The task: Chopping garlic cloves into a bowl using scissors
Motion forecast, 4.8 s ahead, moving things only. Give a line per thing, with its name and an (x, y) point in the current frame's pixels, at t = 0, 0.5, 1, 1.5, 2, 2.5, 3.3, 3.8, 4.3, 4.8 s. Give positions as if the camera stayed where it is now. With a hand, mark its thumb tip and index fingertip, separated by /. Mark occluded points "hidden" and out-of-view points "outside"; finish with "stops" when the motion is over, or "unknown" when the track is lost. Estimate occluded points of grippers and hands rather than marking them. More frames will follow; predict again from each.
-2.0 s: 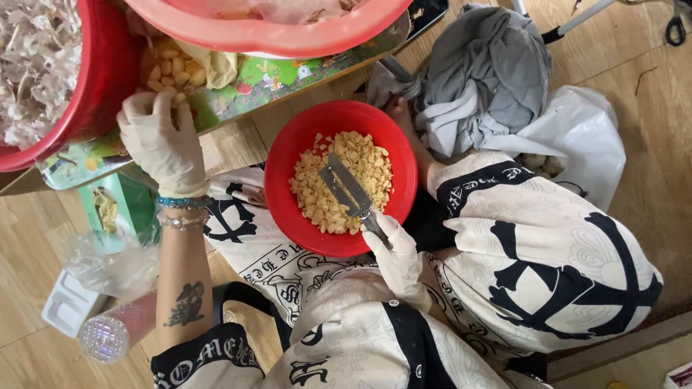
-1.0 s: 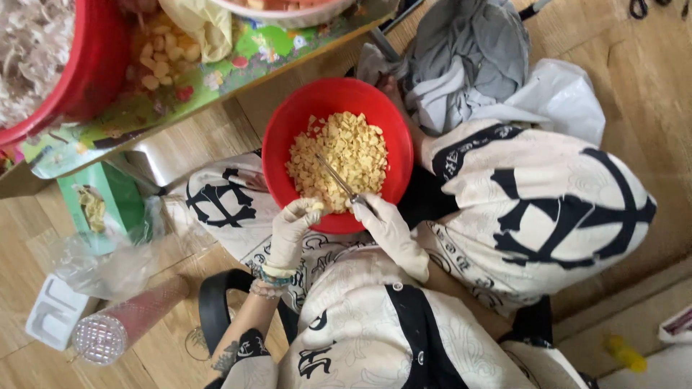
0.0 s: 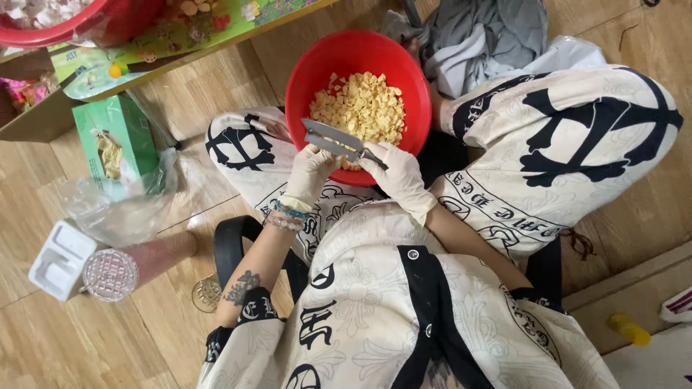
metal slicer knife: (341, 143) (343, 141) (348, 132) (351, 132) (350, 124) (339, 144) (340, 142) (340, 138) (352, 122) (340, 140)
peeled garlic clove: (328, 151) (339, 153) (327, 145) (341, 154) (348, 157) (332, 150) (329, 151) (339, 154) stops
left hand: (335, 149)/(333, 144) (336, 150)/(334, 146) (325, 140)/(324, 142) (341, 151)/(336, 151) (349, 153)/(346, 156) (330, 143)/(328, 142) (328, 147)/(326, 148) (336, 151)/(332, 150) (336, 146)/(333, 145) (339, 151)/(335, 147)
right hand: (359, 161)/(363, 144) (357, 158)/(362, 143) (366, 154)/(368, 141) (368, 153)/(368, 140) (365, 146)/(368, 138) (356, 160)/(358, 146) (357, 159)/(361, 144) (357, 157)/(359, 144) (368, 147)/(372, 135) (356, 157)/(361, 143)

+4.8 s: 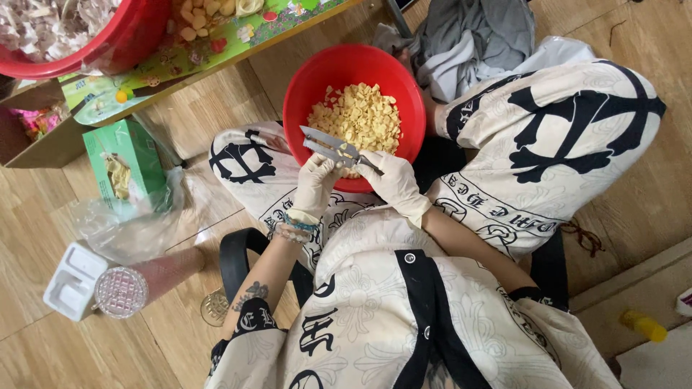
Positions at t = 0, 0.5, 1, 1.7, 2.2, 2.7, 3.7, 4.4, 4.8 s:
metal slicer knife: (337, 149) (342, 139) (334, 157) (336, 144) (345, 133) (335, 157) (336, 149) (335, 149) (350, 128)

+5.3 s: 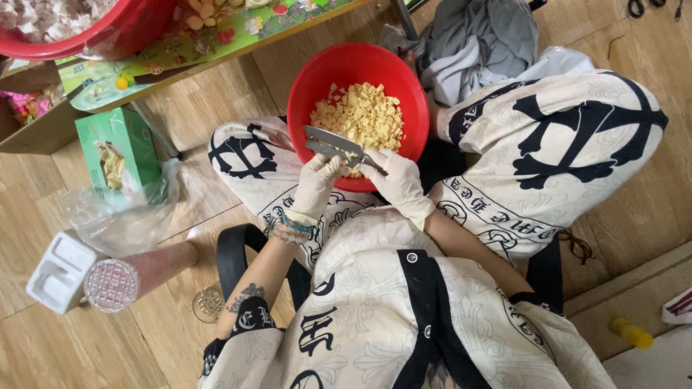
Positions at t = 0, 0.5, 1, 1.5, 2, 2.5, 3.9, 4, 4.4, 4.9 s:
metal slicer knife: (342, 148) (341, 149) (341, 149) (347, 137) (342, 148) (349, 134) (341, 141) (337, 143) (340, 142) (354, 133)
peeled garlic clove: (341, 160) (341, 156) (342, 156) (330, 144) (335, 153) (334, 147) (331, 145) (329, 146) (336, 148) (348, 146)
left hand: (340, 158)/(341, 152) (339, 158)/(343, 165) (339, 159)/(339, 175) (327, 139)/(331, 136) (338, 156)/(339, 151) (325, 145)/(337, 145) (339, 145)/(339, 149) (337, 145)/(338, 152) (351, 147)/(345, 139) (353, 152)/(346, 141)
right hand: (360, 166)/(364, 149) (359, 168)/(364, 151) (360, 167)/(365, 151) (363, 160)/(366, 147) (359, 167)/(364, 151) (365, 159)/(370, 146) (366, 162)/(364, 144) (364, 163)/(362, 146) (368, 163)/(365, 144) (383, 156)/(381, 135)

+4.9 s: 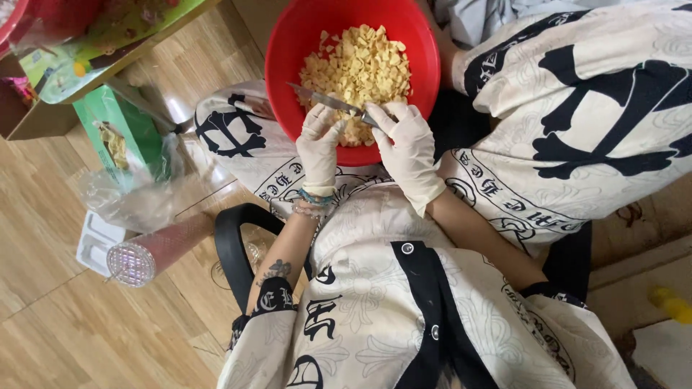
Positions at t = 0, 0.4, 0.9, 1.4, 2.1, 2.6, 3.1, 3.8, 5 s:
metal slicer knife: (336, 105) (339, 107) (345, 98) (401, 63) (406, 62) (396, 65) (395, 64) (389, 67) (381, 70)
red bowl of sliced garlic: (353, 73) (353, 73) (353, 73) (353, 73) (353, 73) (353, 73) (353, 73) (353, 73) (364, 88)
left hand: (343, 123)/(333, 110) (349, 109)/(333, 88) (342, 109)/(332, 93) (393, 159)/(412, 134) (416, 157)/(435, 153) (401, 120)/(410, 102) (402, 125)/(412, 109) (388, 147)/(372, 135) (382, 176)/(381, 163)
right hand: (374, 129)/(368, 105) (369, 133)/(369, 107) (375, 132)/(376, 102) (411, 113)/(429, 83) (411, 119)/(434, 89) (406, 121)/(427, 91) (406, 121)/(423, 92) (401, 120)/(419, 91) (398, 124)/(412, 96)

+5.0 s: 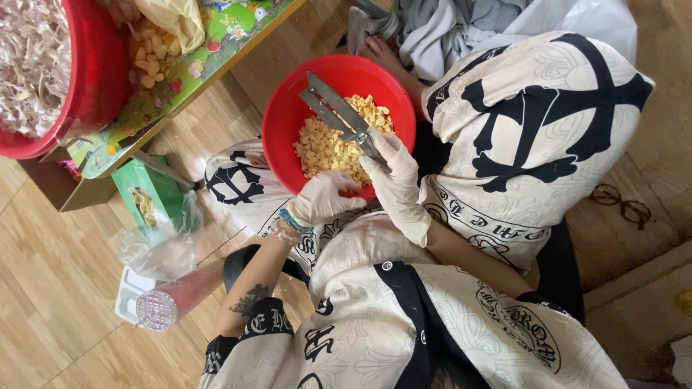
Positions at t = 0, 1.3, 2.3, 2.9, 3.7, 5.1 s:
metal slicer knife: (338, 115) (341, 118) (334, 122) (317, 149) (309, 160) (309, 170)
left hand: (363, 203)/(361, 192) (178, 55)/(174, 52) (173, 92)/(169, 86) (299, 169)/(297, 166) (302, 161)/(297, 164) (296, 170)/(291, 172)
right hand: (362, 156)/(368, 132) (360, 165)/(366, 135) (350, 163)/(358, 140) (337, 174)/(341, 162) (328, 180)/(329, 165) (332, 186)/(332, 170)

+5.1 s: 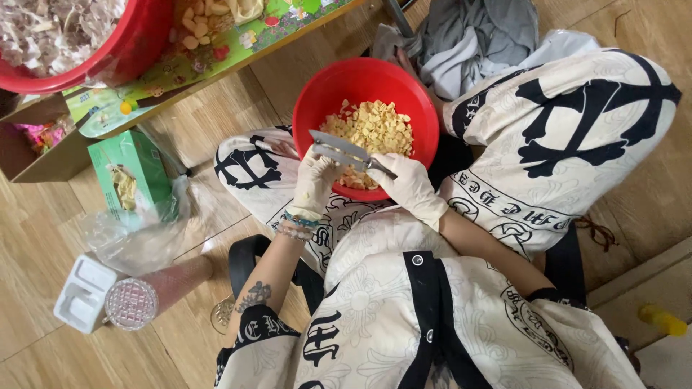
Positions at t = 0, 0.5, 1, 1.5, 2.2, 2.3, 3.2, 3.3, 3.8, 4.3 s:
metal slicer knife: (348, 152) (358, 135) (347, 151) (356, 136) (356, 133) (360, 127) (347, 143) (346, 143) (347, 142) (341, 168)
peeled garlic clove: (333, 158) (361, 166) (335, 156) (345, 150) (353, 160) (355, 162) (341, 156) (341, 157) (341, 156) (318, 139)
left hand: (336, 150)/(331, 152) (358, 163)/(354, 165) (340, 154)/(335, 146) (345, 152)/(337, 155) (348, 157)/(344, 157) (354, 160)/(350, 160) (339, 153)/(335, 156) (339, 153)/(335, 156) (338, 151)/(336, 152) (318, 137)/(318, 137)
right hand: (368, 172)/(371, 156) (373, 159)/(375, 147) (367, 168)/(370, 154) (369, 161)/(371, 147) (370, 157)/(370, 148) (373, 154)/(375, 145) (362, 165)/(364, 152) (362, 166)/(364, 152) (363, 165)/(365, 152) (361, 184)/(361, 190)

